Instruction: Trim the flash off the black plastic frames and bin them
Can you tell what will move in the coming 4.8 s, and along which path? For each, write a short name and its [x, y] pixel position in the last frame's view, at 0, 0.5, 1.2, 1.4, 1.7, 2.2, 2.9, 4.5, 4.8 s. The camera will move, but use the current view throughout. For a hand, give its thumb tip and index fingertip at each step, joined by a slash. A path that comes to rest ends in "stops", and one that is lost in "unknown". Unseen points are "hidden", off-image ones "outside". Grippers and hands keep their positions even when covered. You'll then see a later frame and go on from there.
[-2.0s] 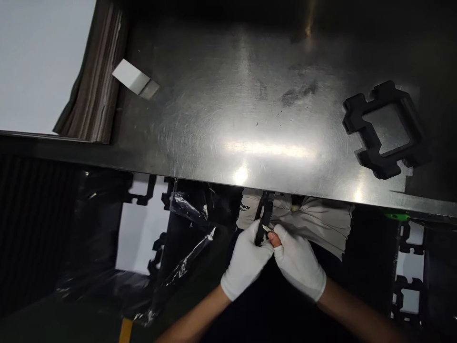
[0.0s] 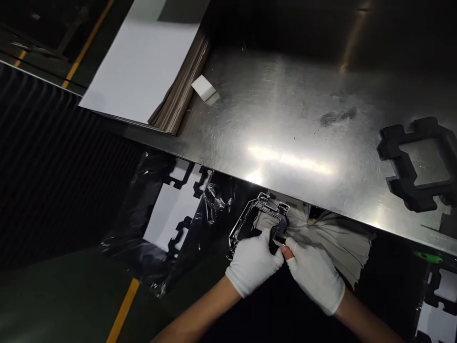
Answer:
black plastic frame: [257, 227] [258, 226] [260, 224] [269, 218] [250, 214] [292, 171] [292, 165] [150, 227] [149, 229]
slim craft knife: [284, 247] [284, 247] [289, 243] [306, 244] [360, 223] [304, 195] [335, 180] hidden hidden
left hand: [279, 245]/[272, 237] [279, 246]/[273, 238] [278, 242]/[269, 241] [274, 236]/[262, 252] [245, 211]/[239, 259] [297, 158]/[295, 186] [291, 154]/[288, 184] [164, 233]/[166, 233] [170, 235]/[176, 237]
right hand: [287, 247]/[287, 252] [287, 248]/[288, 254] [289, 243]/[289, 254] [301, 241]/[299, 255] [361, 230]/[349, 233] [307, 195]/[304, 193] [334, 176]/[328, 174] unknown

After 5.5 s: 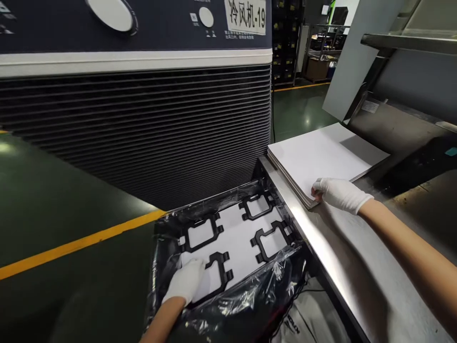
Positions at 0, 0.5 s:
left hand: [201, 263]/[203, 269] [228, 267]/[231, 263]

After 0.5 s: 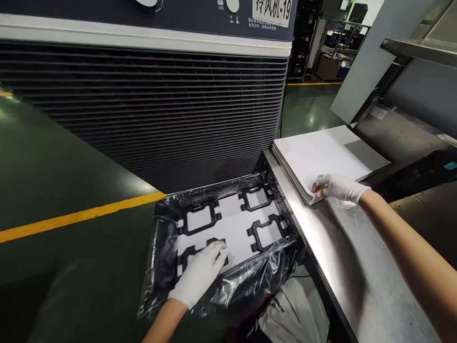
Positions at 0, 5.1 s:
left hand: [224, 253]/[227, 249] [353, 294]/[339, 296]
right hand: [317, 196]/[314, 194] outside

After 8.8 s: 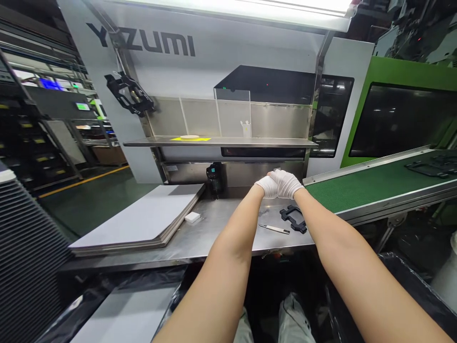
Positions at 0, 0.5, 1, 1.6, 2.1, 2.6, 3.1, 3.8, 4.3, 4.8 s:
black plastic frame: [295, 218] [295, 218] [295, 218] [295, 217] [294, 216] [296, 221] [296, 218] [233, 234] [238, 316] [256, 315]
slim craft knife: [274, 229] [274, 229] [274, 229] [274, 229] [272, 231] [268, 225] [268, 222] [269, 217] [272, 223] [263, 316]
right hand: [273, 191]/[270, 178] [271, 192]/[266, 177] [280, 194]/[275, 186] [291, 227]/[288, 221] [292, 227]/[290, 219] [295, 231]/[294, 224] [295, 229]/[295, 223] [240, 261]/[237, 263] [273, 223]/[272, 229] [266, 326]/outside

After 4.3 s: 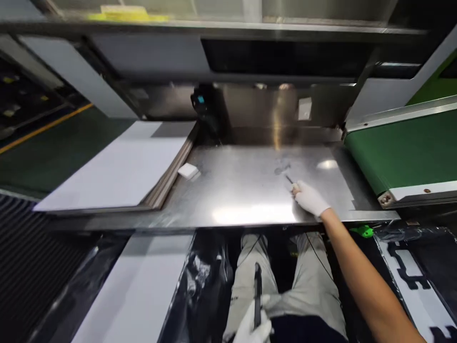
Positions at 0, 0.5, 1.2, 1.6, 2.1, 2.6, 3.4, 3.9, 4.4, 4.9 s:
black plastic frame: [258, 295] [278, 295] [280, 296] [278, 294] [279, 297] [278, 296] [263, 304] [264, 308] [262, 306] [262, 310]
slim craft knife: [297, 189] [292, 318] [288, 317] [285, 312] [285, 314] [287, 314] [297, 316] [291, 328] stops
left hand: [272, 308]/[272, 297] [293, 331]/[288, 324] [290, 332]/[286, 334] [289, 320]/[285, 325] [289, 327]/[287, 328] [289, 322]/[286, 329] [285, 328]/[277, 328] [283, 333]/[275, 339] [283, 332]/outside [284, 332]/outside
right hand: [297, 187]/[294, 193] [293, 318]/outside [283, 317]/outside [282, 312]/[287, 340] [283, 316]/[288, 342] [282, 313]/[288, 341] [300, 322]/outside [291, 333]/outside [292, 335]/outside [292, 335]/outside

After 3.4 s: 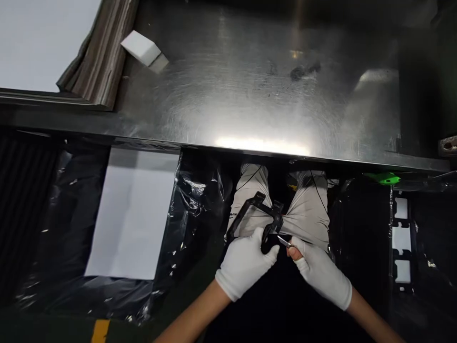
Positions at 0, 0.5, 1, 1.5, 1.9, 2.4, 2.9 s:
black plastic frame: [254, 225] [255, 226] [253, 225] [253, 228] [253, 218] [281, 95] [295, 97]
slim craft knife: [288, 245] [280, 249] [280, 248] [282, 249] [307, 241] [333, 130] [304, 135]
left hand: [274, 244]/[265, 242] [271, 246]/[263, 247] [271, 245]/[261, 250] [271, 245]/[261, 250] [260, 228]/[254, 253] [293, 70]/[291, 103] [309, 81]/[298, 111]
right hand: [289, 246]/[292, 260] [279, 249]/[282, 261] [278, 249]/[280, 262] [279, 249]/[280, 261] [304, 240]/[299, 253] [324, 133]/[316, 129] [297, 136]/[294, 136]

